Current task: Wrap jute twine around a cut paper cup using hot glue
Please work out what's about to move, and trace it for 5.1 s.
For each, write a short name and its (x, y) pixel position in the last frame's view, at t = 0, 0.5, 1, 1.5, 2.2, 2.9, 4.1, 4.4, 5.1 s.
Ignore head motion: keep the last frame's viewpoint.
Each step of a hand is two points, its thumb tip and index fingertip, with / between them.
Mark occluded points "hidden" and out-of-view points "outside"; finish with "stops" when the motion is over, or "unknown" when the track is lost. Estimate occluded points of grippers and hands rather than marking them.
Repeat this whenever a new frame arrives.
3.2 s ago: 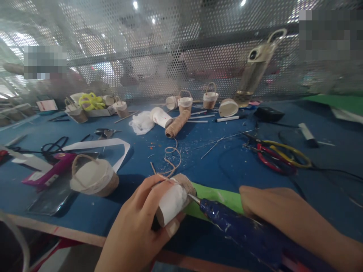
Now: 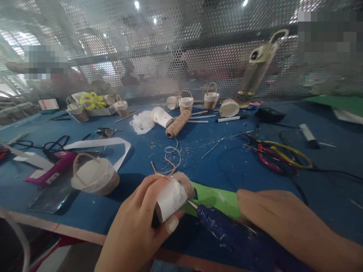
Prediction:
blue hot glue gun: (249, 232) (252, 227) (255, 223) (240, 189) (264, 192) stops
jute twine strand: (171, 172) (171, 172) (171, 172) (171, 172) (174, 177) (182, 174) (186, 190) (185, 191) (187, 187)

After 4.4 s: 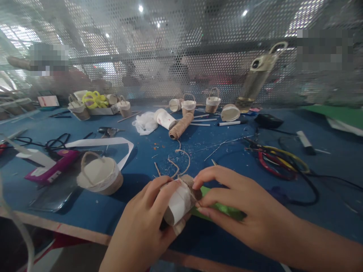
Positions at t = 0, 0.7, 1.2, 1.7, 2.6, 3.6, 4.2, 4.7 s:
jute twine strand: (191, 192) (192, 189) (192, 189) (190, 193) (189, 197) (186, 197) (187, 199) (184, 196)
left hand: (178, 210)/(181, 185) (181, 209)/(179, 182) (181, 210)/(179, 183) (182, 210)/(178, 183) (182, 209)/(179, 183) (186, 211)/(180, 185) stops
right hand: (202, 205)/(203, 216) (206, 202)/(209, 210) (209, 203)/(212, 213) (207, 206)/(208, 218) (202, 208)/(196, 216) (208, 205)/(193, 211) (207, 209)/(197, 214) (204, 202)/(193, 207)

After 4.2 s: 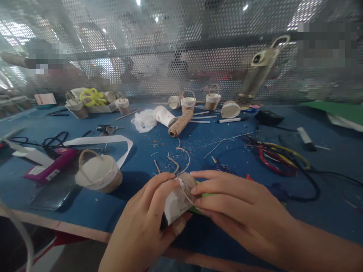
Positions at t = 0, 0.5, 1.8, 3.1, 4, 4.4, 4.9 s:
jute twine strand: (187, 196) (184, 193) (187, 187) stops
right hand: (208, 205)/(197, 211) (204, 199)/(193, 205) (207, 207)/(189, 204) (206, 205)/(195, 211) (204, 209)/(199, 215) (200, 206)/(195, 211) (201, 206)/(191, 206)

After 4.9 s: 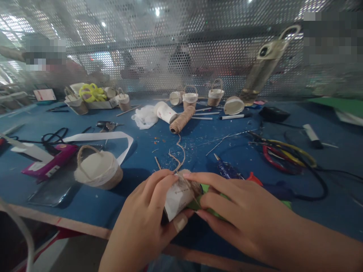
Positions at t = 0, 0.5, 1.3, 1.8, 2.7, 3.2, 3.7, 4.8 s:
right hand: (204, 205)/(193, 204) (205, 206)/(203, 215) (205, 207)/(199, 212) (204, 204)/(196, 208) (203, 211)/(197, 210) (204, 212)/(206, 219) (203, 216)/(198, 211) (205, 208)/(200, 215)

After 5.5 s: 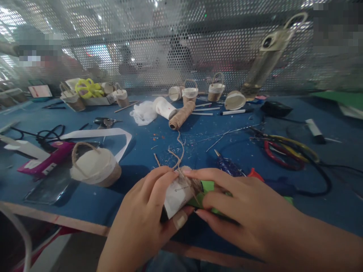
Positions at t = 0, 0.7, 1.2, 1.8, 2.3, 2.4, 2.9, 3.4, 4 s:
right hand: (203, 207)/(195, 206) (207, 205)/(204, 214) (206, 207)/(198, 211) (203, 226)/(197, 215) (203, 226)/(199, 214) (204, 216)/(199, 210) (203, 216)/(199, 211) (203, 213)/(199, 210) (204, 204)/(195, 207)

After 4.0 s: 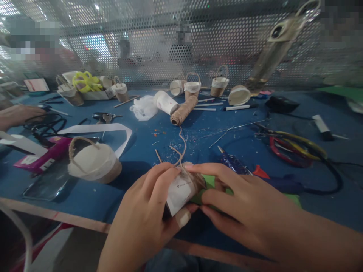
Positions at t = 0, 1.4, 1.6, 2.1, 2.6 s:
right hand: (210, 202)/(199, 205) (209, 202)/(203, 206) (211, 203)/(206, 208) (209, 201)/(206, 208) (206, 200)/(203, 205)

